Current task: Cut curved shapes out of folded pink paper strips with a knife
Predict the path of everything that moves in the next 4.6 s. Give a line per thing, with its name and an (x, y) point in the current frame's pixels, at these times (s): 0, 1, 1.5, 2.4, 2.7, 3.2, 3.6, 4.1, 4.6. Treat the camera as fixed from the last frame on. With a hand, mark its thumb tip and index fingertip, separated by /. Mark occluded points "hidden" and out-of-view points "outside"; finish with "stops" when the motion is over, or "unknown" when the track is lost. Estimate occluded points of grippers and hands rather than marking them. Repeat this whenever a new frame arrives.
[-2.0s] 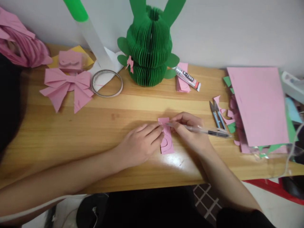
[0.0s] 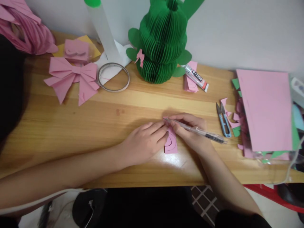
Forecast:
clear pen with black end: (195, 130) (195, 130) (198, 132) (203, 135) (205, 134) (207, 132) (210, 134) (208, 133) (205, 131)
right hand: (169, 123)/(166, 120) (169, 123)/(166, 119) (170, 122)/(167, 121) (175, 125)/(174, 127) (176, 125)/(176, 127) (178, 124)/(178, 128) (180, 125)/(179, 129) (178, 125)/(178, 128) (174, 123)/(174, 126)

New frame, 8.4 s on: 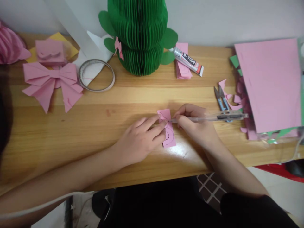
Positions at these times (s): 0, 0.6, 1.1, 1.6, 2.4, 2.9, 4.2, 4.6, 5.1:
clear pen with black end: (208, 118) (209, 121) (204, 124) (199, 126) (195, 126) (203, 127) (214, 114) (271, 134) (212, 145)
left hand: (156, 134)/(164, 132) (158, 133)/(164, 132) (155, 132)/(164, 131) (155, 133)/(163, 132) (156, 131)/(162, 134) (157, 132)/(164, 131) (154, 132)/(162, 131) (163, 140)/(161, 134) (164, 140)/(163, 135)
right hand: (177, 117)/(177, 121) (176, 119)/(176, 123) (175, 119)/(172, 125) (170, 119)/(168, 122) (167, 120)/(163, 120) (171, 121)/(170, 126) (182, 107)/(180, 111) (219, 99)/(203, 109) (196, 124)/(178, 129)

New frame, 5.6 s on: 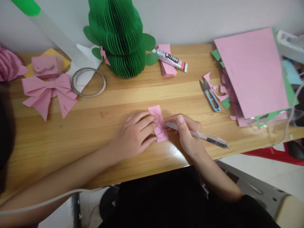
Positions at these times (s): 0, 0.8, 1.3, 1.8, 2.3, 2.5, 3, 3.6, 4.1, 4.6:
clear pen with black end: (196, 134) (192, 136) (185, 139) (188, 138) (195, 143) (196, 143) (193, 145) (191, 139) (193, 139) (197, 138)
right hand: (174, 116)/(164, 125) (171, 125)/(163, 129) (159, 129)/(157, 131) (169, 126)/(161, 128) (173, 129)/(164, 134) (173, 130)/(164, 135) (171, 132)/(163, 140) (168, 131)/(160, 139) (171, 130)/(162, 137) (175, 128)/(165, 132)

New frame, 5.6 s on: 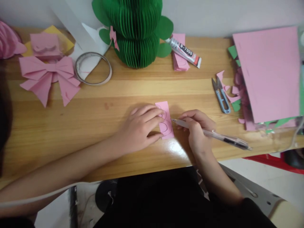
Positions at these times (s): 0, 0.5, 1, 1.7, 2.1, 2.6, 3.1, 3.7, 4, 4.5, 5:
clear pen with black end: (210, 134) (199, 136) (194, 136) (201, 132) (201, 132) (201, 132) (201, 132) (204, 131) (206, 132) (202, 133) (207, 133)
right hand: (185, 119)/(178, 120) (176, 122)/(169, 125) (168, 124)/(164, 126) (178, 118)/(171, 121) (177, 119)/(171, 121) (178, 119)/(171, 121) (178, 119)/(170, 121) (182, 120)/(173, 122) (182, 120)/(174, 123) (179, 120)/(171, 121) (183, 121)/(174, 124)

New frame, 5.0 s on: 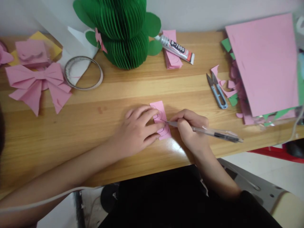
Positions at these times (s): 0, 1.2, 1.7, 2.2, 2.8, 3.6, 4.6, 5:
clear pen with black end: (204, 131) (202, 139) (202, 139) (205, 141) (202, 143) (206, 144) stops
right hand: (179, 120)/(170, 124) (180, 124)/(170, 126) (180, 124)/(170, 126) (183, 126)/(173, 130) (180, 125)/(170, 128) (183, 127)/(173, 131) stops

